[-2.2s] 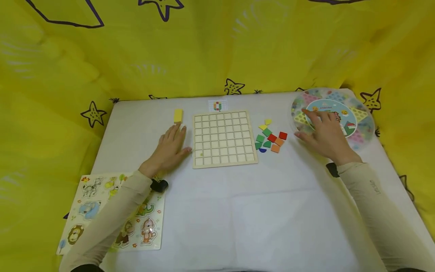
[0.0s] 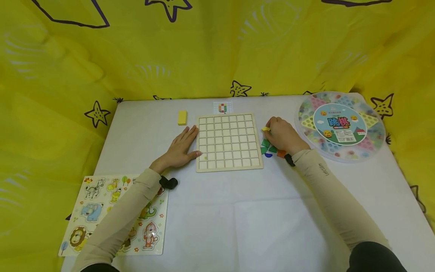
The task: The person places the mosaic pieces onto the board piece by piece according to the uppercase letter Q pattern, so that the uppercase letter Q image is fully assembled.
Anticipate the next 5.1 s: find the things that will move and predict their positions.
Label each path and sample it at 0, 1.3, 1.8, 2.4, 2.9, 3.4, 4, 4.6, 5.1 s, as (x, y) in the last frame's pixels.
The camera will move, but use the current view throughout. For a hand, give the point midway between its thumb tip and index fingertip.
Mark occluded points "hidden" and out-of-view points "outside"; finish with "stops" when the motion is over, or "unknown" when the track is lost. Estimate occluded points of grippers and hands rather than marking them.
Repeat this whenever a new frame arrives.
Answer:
yellow quarter-circle mosaic tile: (265, 129) (237, 121) (227, 121) (220, 123) (218, 126) stops
right hand: (270, 129) (241, 121) (231, 120) (224, 122) (223, 125) (223, 125) (223, 124) (251, 126) (276, 135)

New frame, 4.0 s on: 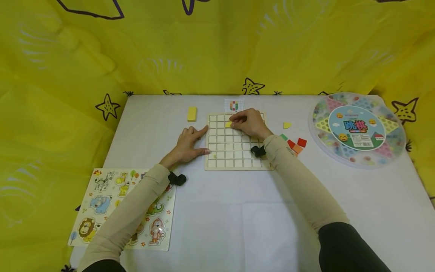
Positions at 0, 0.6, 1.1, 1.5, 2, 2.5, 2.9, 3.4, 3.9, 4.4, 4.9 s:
red square mosaic tile: hidden hidden (290, 144) (290, 143) (290, 143) (288, 135) (275, 126) (258, 121) (248, 119) (237, 120) (237, 123)
right hand: (234, 123) (263, 126) (289, 137) (294, 144) (295, 145) (290, 133) (279, 125) (263, 121) (252, 119) (242, 120) (242, 123)

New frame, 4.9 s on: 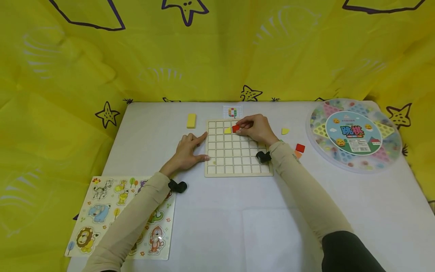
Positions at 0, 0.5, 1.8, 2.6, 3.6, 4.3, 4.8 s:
yellow quarter-circle mosaic tile: (285, 131) (285, 131) (285, 131) hidden (285, 130) (282, 130) (276, 124)
right hand: (241, 129) (241, 130) (241, 129) (275, 126) (289, 132) (284, 131) (278, 123)

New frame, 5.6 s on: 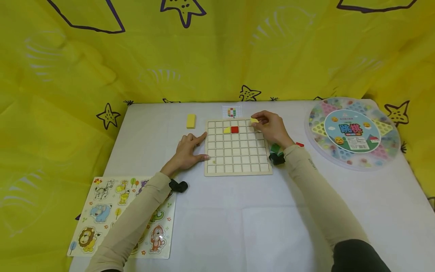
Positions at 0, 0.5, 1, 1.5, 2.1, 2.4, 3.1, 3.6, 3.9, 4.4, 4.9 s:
yellow quarter-circle mosaic tile: (254, 120) (246, 121) (243, 124) (243, 128) stops
right hand: (256, 121) (248, 121) (245, 125) (245, 128) (246, 130) (246, 130) (246, 130) (259, 127) (273, 133) (284, 142) (284, 144)

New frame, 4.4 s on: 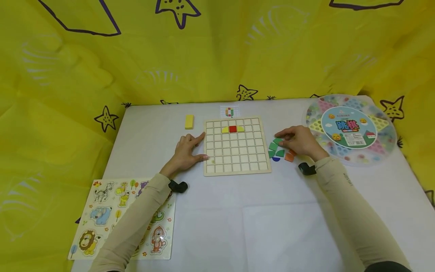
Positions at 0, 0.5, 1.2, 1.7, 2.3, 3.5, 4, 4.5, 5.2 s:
green square mosaic tile: (278, 141) (278, 141) (274, 132) (262, 132) (251, 133) (242, 135) stops
right hand: (282, 140) (281, 142) (276, 131) (267, 131) (256, 133) (247, 135) stops

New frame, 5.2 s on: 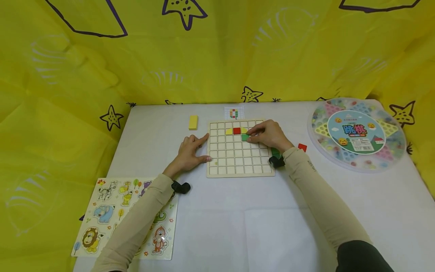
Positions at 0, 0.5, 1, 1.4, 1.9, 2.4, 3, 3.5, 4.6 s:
green square mosaic tile: (275, 150) (275, 150) (275, 150) (275, 150) (275, 146) (271, 139) (261, 138) (255, 139) (246, 144)
right hand: (251, 138) (261, 135) (277, 145) (279, 150) (281, 146) (274, 139) (266, 139) (260, 139) (251, 145)

